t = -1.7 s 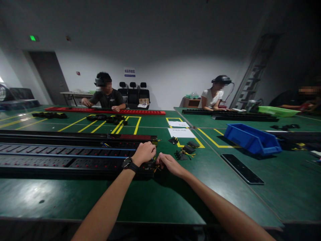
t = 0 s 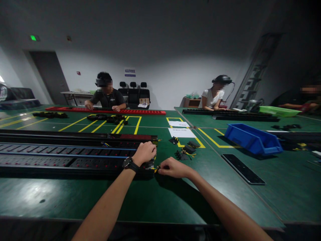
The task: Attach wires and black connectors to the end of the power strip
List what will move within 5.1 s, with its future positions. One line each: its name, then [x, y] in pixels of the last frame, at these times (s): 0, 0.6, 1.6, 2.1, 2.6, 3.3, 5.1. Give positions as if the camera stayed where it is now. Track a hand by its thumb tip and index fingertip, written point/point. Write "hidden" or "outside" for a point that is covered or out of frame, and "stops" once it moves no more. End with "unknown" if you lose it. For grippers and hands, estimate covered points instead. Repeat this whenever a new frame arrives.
left hand: [155, 149]/[154, 152] [155, 149]/[154, 152] [155, 149]/[154, 152] [155, 149]/[154, 152] [156, 149]/[154, 152] [156, 149]/[154, 152] [157, 169]/[153, 164]

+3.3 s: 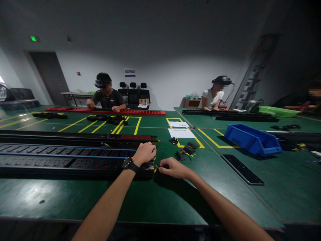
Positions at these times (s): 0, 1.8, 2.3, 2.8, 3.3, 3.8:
black connector with metal terminals: [180, 155] hidden [173, 158] [171, 159] [172, 161] [166, 169]
left hand: [156, 149]/[154, 153] [157, 170]/[152, 165] [155, 170]/[152, 168] [156, 169]/[153, 168] [156, 169]/[154, 170] [155, 170]/[154, 170]

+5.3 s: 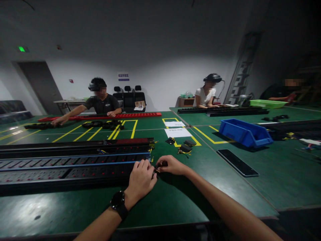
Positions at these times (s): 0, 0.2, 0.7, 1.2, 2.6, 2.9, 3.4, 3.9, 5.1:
right hand: [158, 171]/[156, 167] [158, 171]/[154, 167] [161, 170]/[154, 169] [161, 169]/[155, 165] [157, 160]/[157, 161] [157, 166]/[159, 168] stops

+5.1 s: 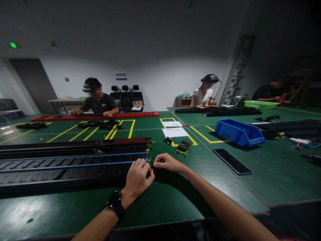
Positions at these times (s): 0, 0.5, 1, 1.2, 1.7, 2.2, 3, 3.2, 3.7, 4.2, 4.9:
right hand: [153, 166]/[155, 167] [153, 165]/[155, 167] [153, 165]/[155, 167] [153, 165]/[155, 167] [154, 159]/[156, 164] [179, 148]/[180, 149] [175, 143]/[178, 147] [174, 142]/[178, 146] [171, 145]/[174, 149] [183, 151]/[184, 152] [178, 151]/[177, 151]

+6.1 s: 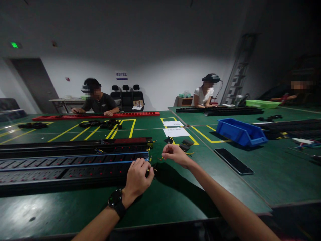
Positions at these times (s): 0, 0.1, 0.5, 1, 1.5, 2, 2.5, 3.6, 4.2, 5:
short yellow wire: [161, 158] [159, 161] [157, 164] stops
left hand: [150, 167]/[150, 172] [150, 168]/[150, 171] [153, 169]/[154, 166] stops
right hand: [161, 155]/[164, 153] [160, 157]/[162, 155] [159, 160]/[160, 157] [159, 165]/[156, 160] [158, 163]/[156, 161] [158, 163]/[156, 159] [158, 163]/[157, 160] [158, 162]/[157, 159] [158, 165]/[155, 163] [158, 165]/[156, 164]

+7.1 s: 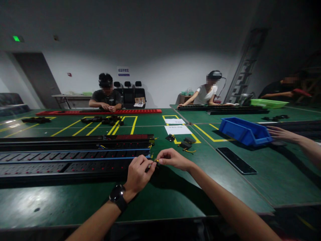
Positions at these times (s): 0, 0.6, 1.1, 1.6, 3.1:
short yellow wire: [157, 161] [156, 161] [156, 161] [157, 161] [160, 151]
left hand: [154, 163]/[154, 165] [153, 163]/[152, 164] [156, 165]/[153, 169] [153, 163]/[152, 165] [157, 153]/[156, 153]
right hand: [159, 163]/[157, 162] [159, 163]/[157, 163] [159, 163]/[157, 162] [160, 162]/[157, 162] [162, 148]/[160, 143]

